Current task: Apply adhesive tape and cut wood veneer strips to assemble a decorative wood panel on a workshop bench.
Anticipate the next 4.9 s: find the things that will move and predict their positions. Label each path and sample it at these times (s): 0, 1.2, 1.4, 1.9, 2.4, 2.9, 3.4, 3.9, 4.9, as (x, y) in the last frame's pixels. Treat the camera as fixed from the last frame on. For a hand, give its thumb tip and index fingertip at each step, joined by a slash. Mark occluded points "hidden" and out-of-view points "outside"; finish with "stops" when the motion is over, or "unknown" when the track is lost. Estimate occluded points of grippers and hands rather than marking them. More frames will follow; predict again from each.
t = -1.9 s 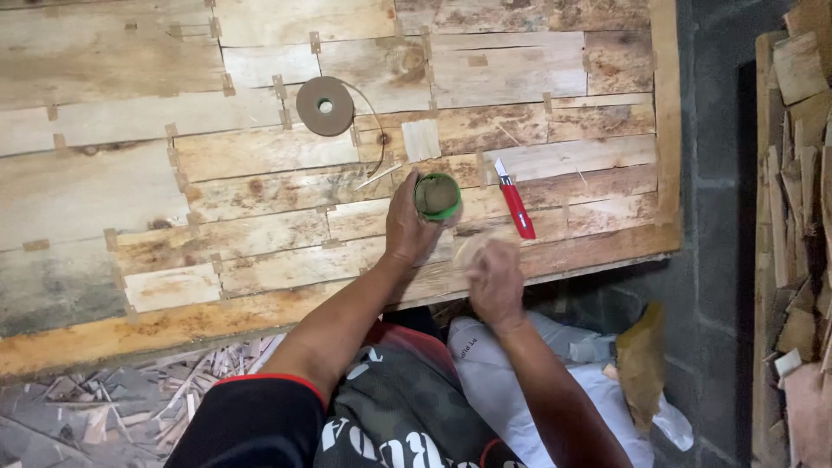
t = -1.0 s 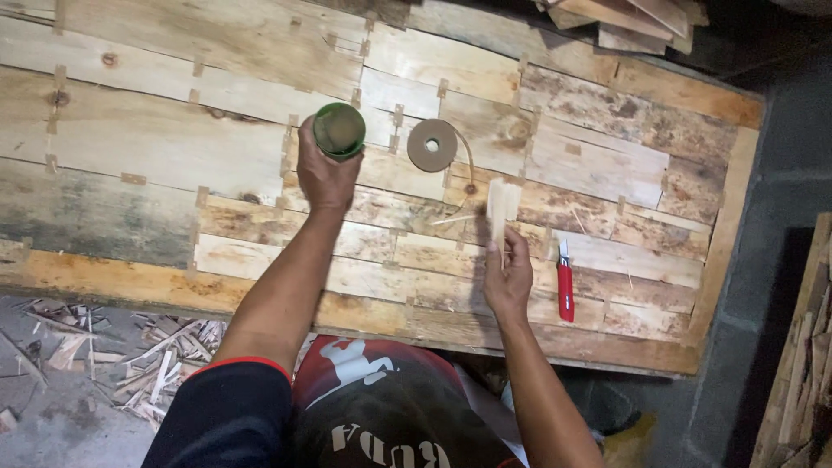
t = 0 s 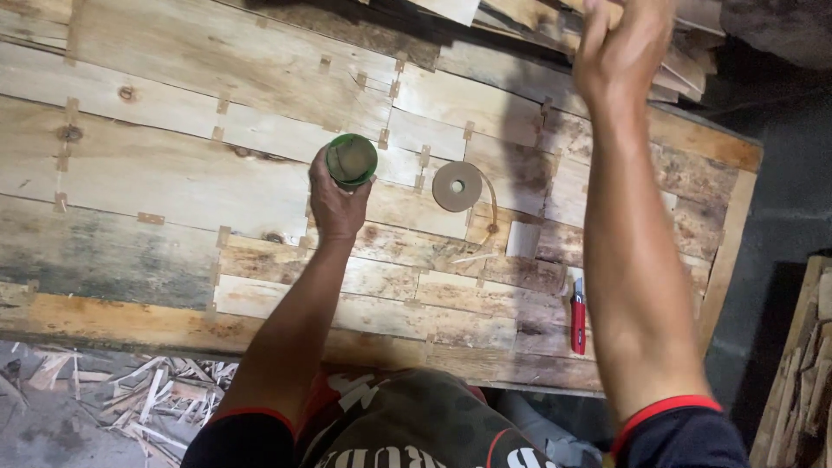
brown paper tape roll: (456, 186) (456, 186) (456, 186) (462, 191) (350, 231) (349, 242) stops
red utility knife: (578, 316) (578, 316) (578, 316) (588, 307) (590, 311) (587, 347) (589, 400) (635, 415) (662, 370)
small rectangular veneer offcut: (524, 239) (525, 384) (514, 414) hidden hidden hidden hidden hidden hidden
thin pale wood sliver: (474, 257) (474, 257) (474, 257) (474, 257) (474, 257) (491, 251) (532, 320) (573, 390) (573, 390)
left hand: (375, 178)/(326, 144) (469, 248)/(465, 235) (483, 230)/(487, 217) (473, 214)/(483, 199) (372, 254)/(362, 231) (494, 267)/(491, 266) (535, 349)/(529, 341) (572, 363)/(568, 316) (554, 454)/(585, 431)
right hand: outside (529, 357)/(526, 361) (541, 404)/(538, 392) (584, 334)/(598, 323) (578, 331)/(590, 326) (569, 368)/(581, 362) (576, 406)/(586, 403) (622, 407)/(635, 409) (649, 369)/(665, 364)

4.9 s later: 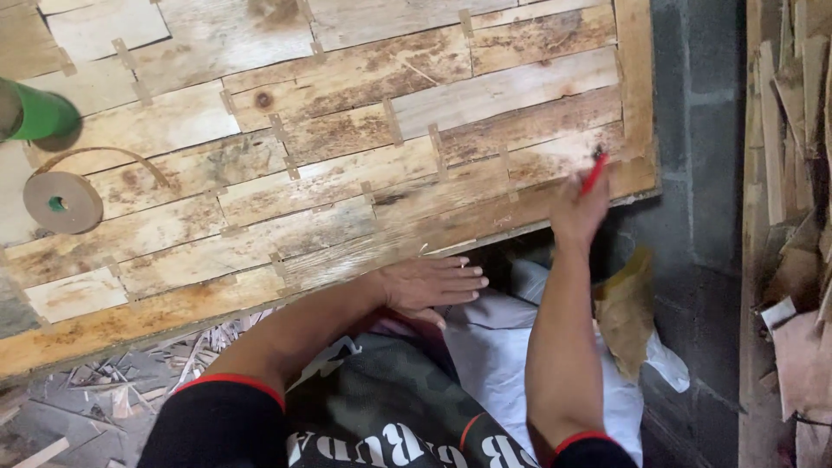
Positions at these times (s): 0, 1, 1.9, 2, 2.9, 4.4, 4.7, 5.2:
red utility knife: (594, 173) (523, 208) (534, 234) (532, 234) (484, 184) (281, 93) (296, 82) (302, 102)
left hand: (440, 327)/(477, 288) (456, 243)/(475, 229) (449, 236)/(454, 224) (446, 237)/(457, 223) (358, 225)/(330, 182) (316, 226)/(274, 185) stops
right hand: (574, 180)/(592, 164) (504, 216)/(513, 212) (516, 234)/(521, 233) (516, 232)/(521, 231) (467, 186)/(474, 166) (279, 116)/(286, 116) (287, 100)/(296, 101) (296, 122)/(305, 122)

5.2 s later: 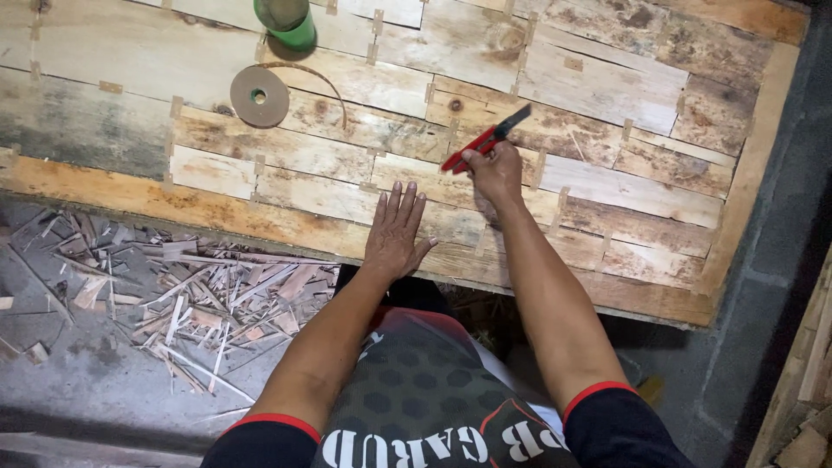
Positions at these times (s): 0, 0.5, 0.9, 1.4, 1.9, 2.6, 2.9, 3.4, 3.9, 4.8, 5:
red utility knife: (484, 142) (474, 145) (503, 104) (487, 104) (478, 101) (478, 65) (567, 67) (519, 108) (427, 152) (330, 123) (329, 124)
left hand: (436, 240)/(421, 192) (437, 241)/(421, 192) (437, 243)/(421, 193) (437, 244)/(419, 192) (439, 249)/(418, 191) (431, 186)/(421, 127) (430, 190)/(421, 126) (375, 150)/(377, 145) (332, 116)/(331, 112) (299, 142)/(305, 111) (300, 144)/(305, 110)
right hand: (466, 152)/(471, 155) (456, 160)/(462, 159) (484, 108)/(494, 103) (468, 115)/(476, 114) (462, 116)/(465, 117) (458, 77)/(462, 77) (543, 67)/(547, 65) (504, 114)/(512, 107) (433, 170)/(431, 154) (362, 126)/(353, 122) (359, 126)/(351, 125)

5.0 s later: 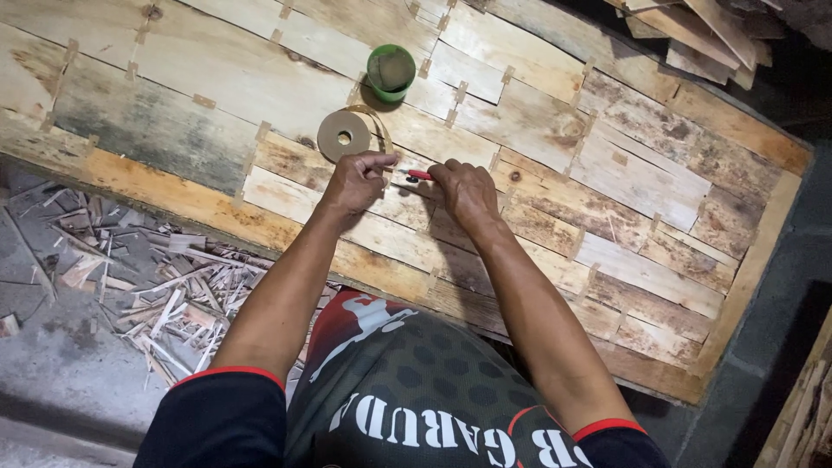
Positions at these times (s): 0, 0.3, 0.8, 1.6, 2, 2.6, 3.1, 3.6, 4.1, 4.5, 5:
red utility knife: (421, 175) (413, 177) (441, 222) (423, 212) stops
short piece of brown tape: hidden hidden (370, 177) (396, 108) (392, 67) (390, 65) (396, 65) (393, 64) (381, 60) (382, 66) (418, 150)
left hand: (387, 185)/(398, 157) (385, 186)/(397, 160) (372, 191)/(363, 157) (392, 109)/(390, 106) (385, 74)/(379, 53) (388, 63)/(365, 57) (384, 62)/(363, 58) (383, 62)/(363, 37) (379, 58)/(350, 26) (372, 65)/(352, 43) (416, 150)/(401, 124)
right hand: (441, 181)/(433, 178) (435, 183)/(427, 185) (447, 228)/(452, 232) (403, 109)/(403, 108) (402, 65)/(410, 58) (399, 66)/(409, 58) (412, 67)/(425, 67) (407, 64)/(420, 61) (394, 92)/(385, 54) (395, 112)/(398, 61) (429, 157)/(428, 153)

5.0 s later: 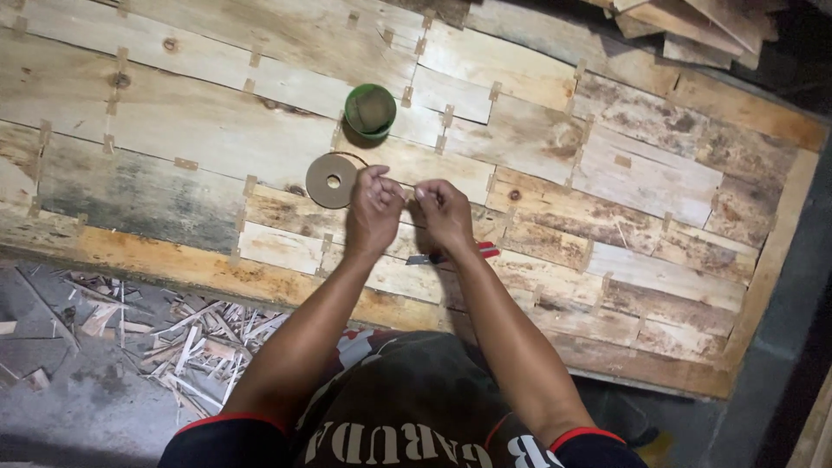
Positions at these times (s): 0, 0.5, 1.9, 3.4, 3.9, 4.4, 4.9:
short piece of brown tape: (407, 187) (460, 239) (484, 213) (429, 200) stops
left hand: (404, 191)/(386, 167) (455, 231)/(443, 209) (476, 249)/(475, 217) (409, 235)/(421, 210) stops
right hand: (418, 192)/(417, 186) (470, 234)/(468, 234) (496, 203)/(490, 206) (438, 199)/(436, 197) (432, 203)/(436, 194) (428, 199)/(445, 186) (424, 198)/(453, 191)

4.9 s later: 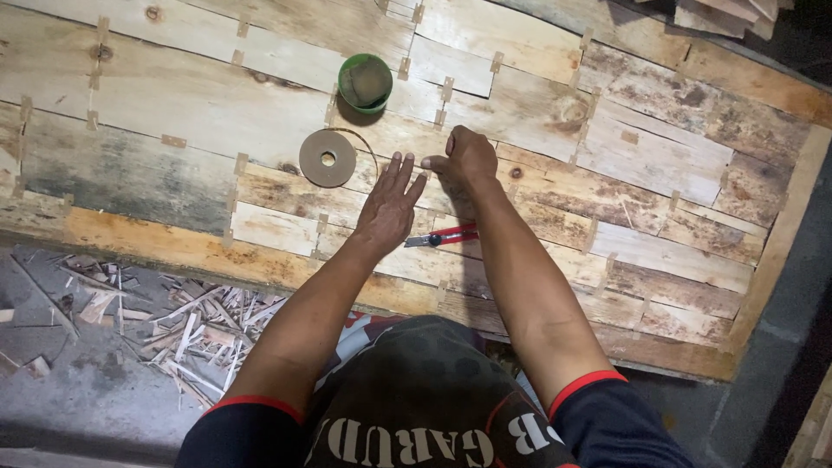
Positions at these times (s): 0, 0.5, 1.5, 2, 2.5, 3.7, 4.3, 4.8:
red utility knife: (446, 237) (446, 237) (474, 258) (475, 270) (471, 259) (375, 189) (370, 188) (377, 208)
left hand: (406, 206)/(423, 173) (408, 199)/(414, 161) (386, 215)/(386, 218) (331, 223)/(337, 221) (374, 175)/(380, 166) (340, 197)/(349, 164) (336, 197)/(349, 168) (350, 200)/(343, 153)
right hand: (422, 164)/(452, 157) (424, 172)/(449, 165) (466, 249)/(460, 238) (464, 261)/(471, 254) (472, 255)/(478, 246) (401, 188)/(387, 184) (395, 189)/(381, 183) (388, 211)/(380, 204)

